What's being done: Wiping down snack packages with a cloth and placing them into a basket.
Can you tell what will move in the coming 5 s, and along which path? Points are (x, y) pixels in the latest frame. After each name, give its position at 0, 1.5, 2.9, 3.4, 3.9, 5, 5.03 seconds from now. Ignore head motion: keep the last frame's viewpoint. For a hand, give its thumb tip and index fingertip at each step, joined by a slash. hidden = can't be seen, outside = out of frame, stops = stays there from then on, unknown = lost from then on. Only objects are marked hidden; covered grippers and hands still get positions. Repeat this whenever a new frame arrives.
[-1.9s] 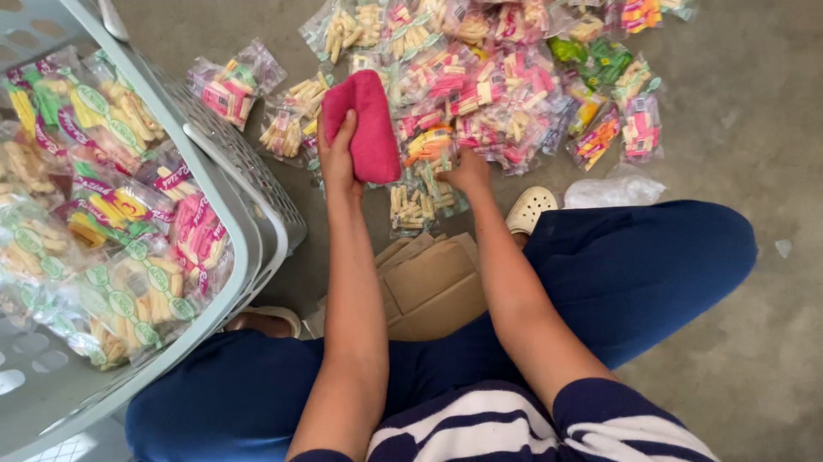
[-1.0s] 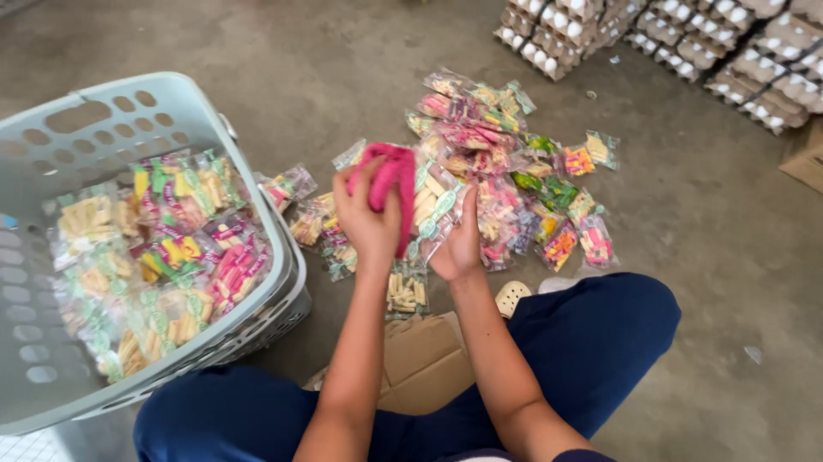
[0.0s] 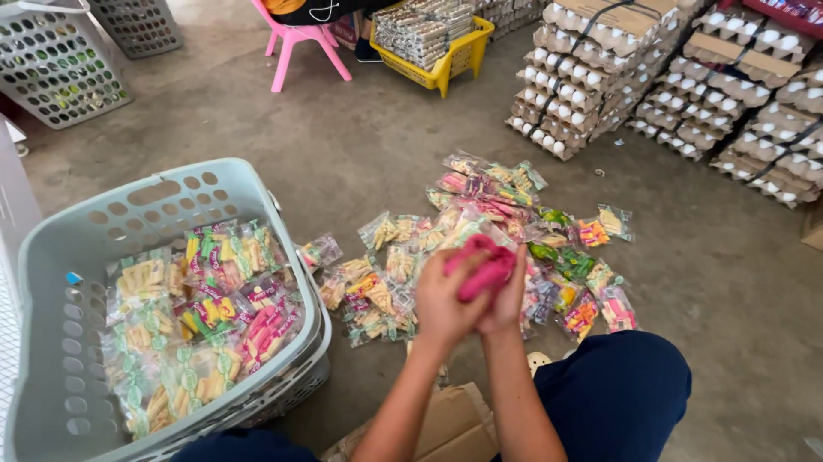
pink cloth: (484, 266) (437, 253) (428, 251) (454, 259) (430, 276) (474, 270) (462, 265)
clear packet of pale snack sticks: (468, 234) (469, 280) (467, 274) (467, 293) (456, 271) (463, 269) (474, 283)
left hand: (487, 287)/(483, 250) (440, 256)/(430, 225) (435, 251)/(424, 224) (457, 264)/(445, 236) (426, 255)/(436, 245) (473, 284)/(469, 248) (462, 277)/(457, 242)
right hand: (527, 247)/(479, 239) (521, 258)/(466, 236) (509, 257)/(469, 238) (482, 267)/(463, 256) (487, 261)/(499, 250) (496, 261)/(466, 242) (494, 261)/(462, 243)

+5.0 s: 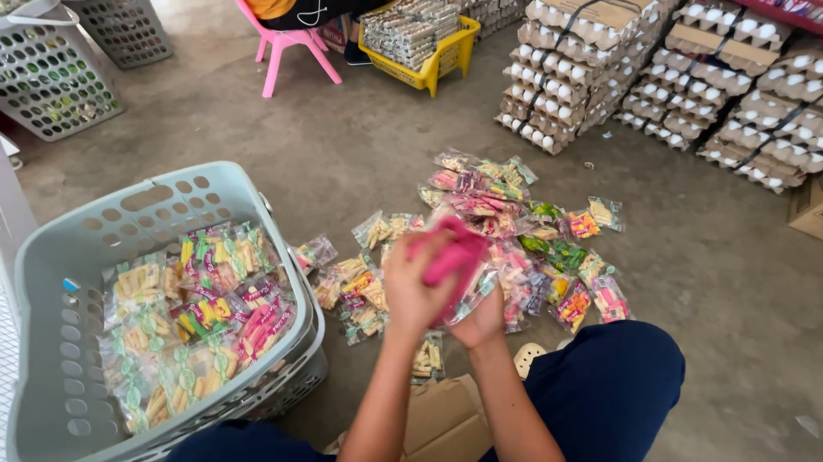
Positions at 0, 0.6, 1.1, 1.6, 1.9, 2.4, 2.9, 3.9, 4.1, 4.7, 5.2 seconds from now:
pink cloth: (454, 258) (484, 265) (479, 270) (422, 255) (476, 267) (458, 263) (419, 252) (482, 269) (461, 262) (468, 261) (484, 268)
clear packet of pale snack sticks: (468, 276) (446, 237) (441, 240) (466, 268) (442, 240) (485, 267) (464, 275) (442, 242) (475, 283) (460, 276) (451, 242)
left hand: (455, 270)/(448, 235) (489, 283)/(482, 249) (476, 285)/(467, 247) (419, 256)/(407, 225) (488, 286)/(479, 250) (464, 278)/(455, 243) (424, 255)/(411, 225) (487, 289)/(479, 252) (468, 276)/(458, 239) (475, 277)/(465, 244) (484, 291)/(473, 251)
right hand: (487, 253)/(455, 237) (492, 267)/(462, 255) (492, 264)/(464, 250) (502, 254)/(462, 237) (490, 260)/(464, 243) (513, 254)/(474, 237) (490, 259)/(455, 241) (496, 261)/(469, 245) (492, 259)/(460, 244) (493, 258)/(459, 244) (508, 255)/(481, 244)

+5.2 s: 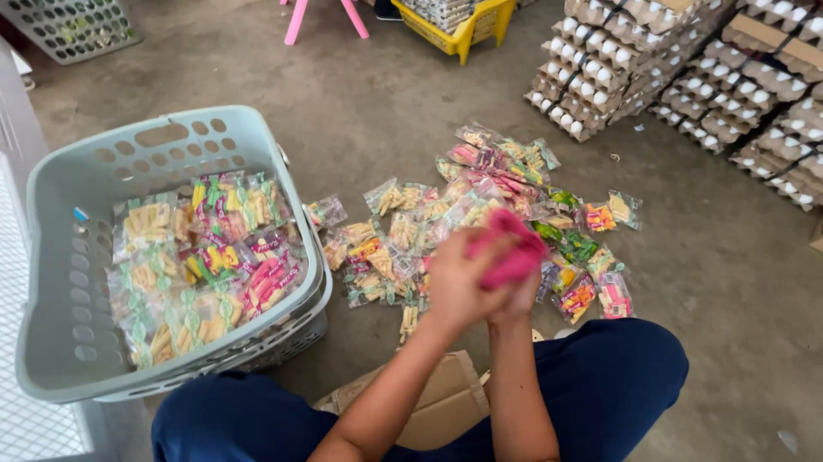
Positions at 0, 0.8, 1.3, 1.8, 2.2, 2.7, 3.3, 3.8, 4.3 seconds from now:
pink cloth: (509, 249) (519, 250) (473, 226) (461, 221) (512, 244) (527, 263) (476, 226) (438, 218) (501, 240)
clear packet of pale snack sticks: (473, 218) (476, 215) (511, 234) (510, 244) (477, 208) (470, 223) (499, 257) (473, 251) (505, 262)
left hand: (505, 272)/(501, 231) (522, 281)/(527, 240) (481, 239)/(474, 203) (470, 239)/(461, 201) (513, 277)/(519, 232) (527, 293)/(529, 247) (482, 248)/(474, 212) (440, 219)/(428, 192) (504, 255)/(498, 217)
right hand: (531, 238)/(504, 224) (536, 243)/(514, 222) (546, 229)/(509, 200) (551, 238)/(510, 209) (531, 238)/(506, 224) (518, 250)/(501, 243) (531, 236)/(492, 214) (520, 234)/(472, 216) (539, 242)/(500, 218)

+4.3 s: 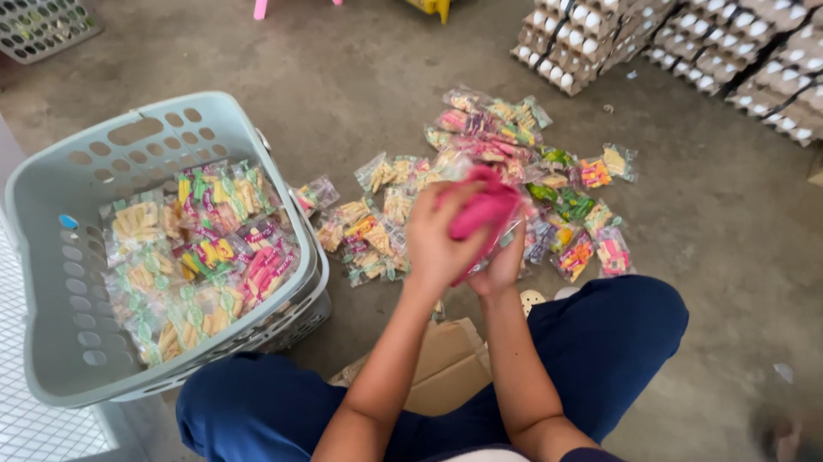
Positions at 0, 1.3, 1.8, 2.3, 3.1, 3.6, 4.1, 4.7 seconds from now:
pink cloth: (485, 209) (442, 210) (426, 202) (459, 215) (432, 280) (424, 300) (427, 305) (424, 297)
clear packet of pale snack sticks: (495, 231) (483, 219) (478, 223) (482, 237) (263, 165) (242, 269) stops
clear packet of pale snack sticks: (438, 311) (438, 311) (438, 311) (438, 311) (438, 311) (438, 311) (458, 285) (454, 291)
left hand: (489, 225)/(479, 186) (446, 207)/(433, 184) (429, 200)/(416, 179) (461, 217)/(449, 188) (424, 244)/(413, 244) (428, 276)/(419, 285) (434, 282)/(421, 285) (433, 275)/(433, 277)
right hand: (524, 208)/(485, 187) (502, 214)/(465, 194) (505, 210)/(465, 183) (491, 219)/(453, 204) (273, 184)/(257, 128) (425, 190)/(441, 175) (447, 276)/(474, 253) (450, 272)/(452, 274)

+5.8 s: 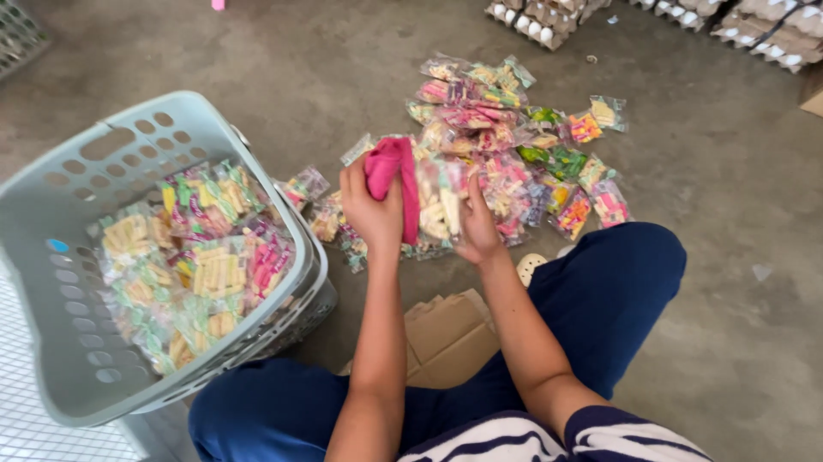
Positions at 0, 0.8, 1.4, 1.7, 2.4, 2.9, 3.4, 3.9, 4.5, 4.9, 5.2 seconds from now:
pink cloth: (393, 177) (406, 182) (435, 185) (484, 200) (462, 191) (422, 182) (483, 201) (393, 175) (427, 181) (506, 210) (433, 186)
clear packet of pale snack sticks: (438, 203) (437, 219) (451, 203) (451, 172) (446, 202) (440, 213) (427, 175) (440, 201) (448, 202) (441, 180) (459, 202)
left hand: (396, 178)/(374, 154) (404, 180)/(391, 158) (435, 185)/(424, 157) (482, 209)/(473, 177) (463, 200)/(450, 167) (422, 185)/(410, 155) (478, 214)/(475, 180) (396, 178)/(379, 152) (427, 186)/(415, 158) (498, 231)/(502, 196) (430, 193)/(420, 161)
right hand: (475, 176)/(430, 179) (454, 189)/(424, 194) (477, 176)/(451, 172) (497, 178)/(483, 168) (481, 176)/(460, 159) (467, 173)/(427, 176) (484, 180)/(455, 172) (485, 170)/(436, 166) (486, 167)/(449, 172) (497, 174)/(474, 174) (495, 165)/(456, 158)

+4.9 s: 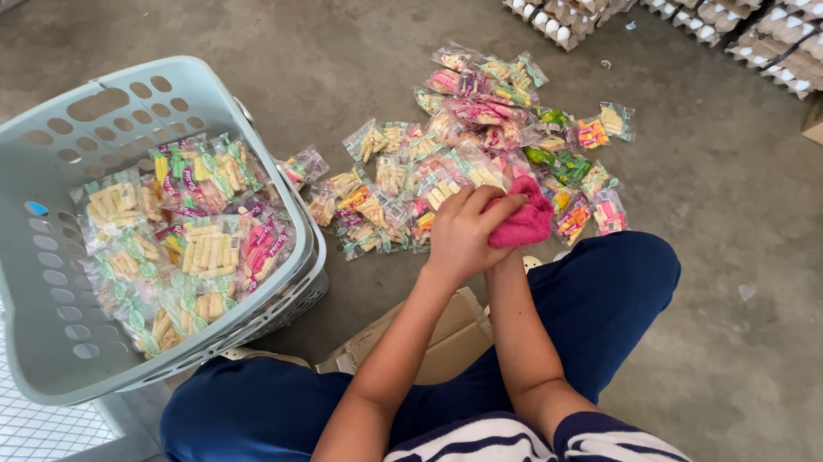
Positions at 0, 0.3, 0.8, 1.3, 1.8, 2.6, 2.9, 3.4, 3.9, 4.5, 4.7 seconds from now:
pink cloth: (522, 216) (447, 183) (491, 191) (513, 205) (474, 190) (531, 218) (452, 181) (484, 201) (381, 187) (450, 189) (452, 183)
clear packet of pale snack sticks: (463, 181) (481, 206) (456, 163) (459, 171) (480, 214) (465, 173) (475, 211) (454, 198) (434, 185) (470, 203) (468, 204)
left hand: (511, 236)/(521, 201) (443, 189)/(436, 155) (487, 202)/(482, 173) (508, 226)/(504, 187) (476, 200)/(458, 167) (516, 243)/(527, 202) (448, 194)/(442, 158) (505, 220)/(478, 177) (395, 181)/(392, 165) (463, 195)/(442, 157) (460, 193)/(456, 160)
right hand: (511, 175)/(488, 173) (511, 166)/(472, 155) (515, 171)/(489, 154) (493, 193)/(479, 186) (510, 166)/(472, 159) (514, 169)/(483, 157) (501, 168)/(459, 157) (502, 196)/(476, 179) (474, 178)/(447, 169) (456, 201)/(465, 191) (454, 201)/(458, 181)

